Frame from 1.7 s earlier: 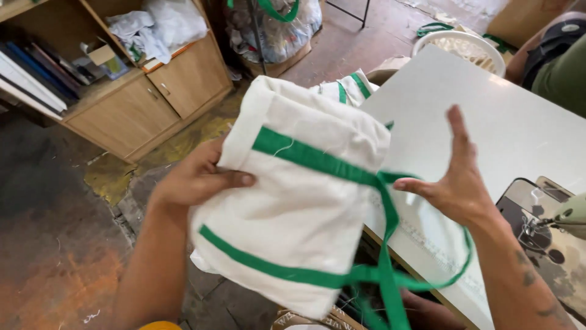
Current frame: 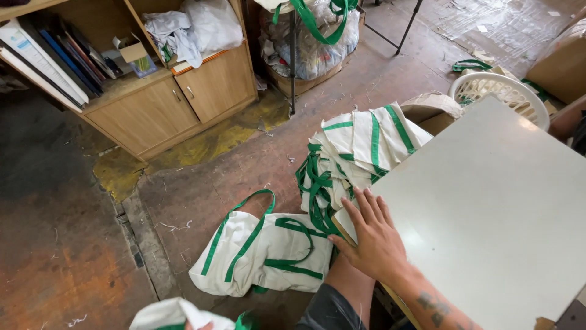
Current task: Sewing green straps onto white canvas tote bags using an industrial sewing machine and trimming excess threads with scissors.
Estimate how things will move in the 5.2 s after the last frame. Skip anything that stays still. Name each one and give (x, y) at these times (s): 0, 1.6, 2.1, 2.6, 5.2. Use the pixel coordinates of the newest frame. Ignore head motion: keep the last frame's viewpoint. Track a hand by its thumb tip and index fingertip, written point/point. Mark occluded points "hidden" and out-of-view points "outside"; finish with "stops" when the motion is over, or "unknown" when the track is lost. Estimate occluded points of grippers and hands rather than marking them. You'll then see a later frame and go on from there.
white tote bag with green straps: (295, 252) (295, 252) (306, 259) (311, 278) (420, 230)
left hand: (223, 316)/(211, 304) (264, 247)/(253, 256) (265, 258)/(254, 253) (313, 265)/(316, 247) (378, 268)/(382, 259)

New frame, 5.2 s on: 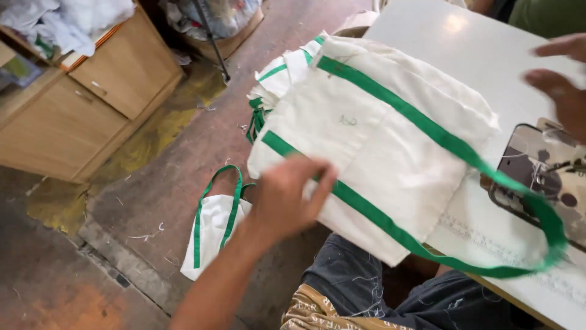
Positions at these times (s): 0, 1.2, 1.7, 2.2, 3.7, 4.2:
white tote bag with green straps: (380, 147) (331, 153) (315, 144) (322, 168) (345, 149) (364, 146)
left hand: (337, 181)/(339, 172) (350, 132)/(360, 123) (410, 131)/(409, 91) (410, 158)/(414, 112) (480, 112)/(492, 88) (477, 116)/(529, 103)

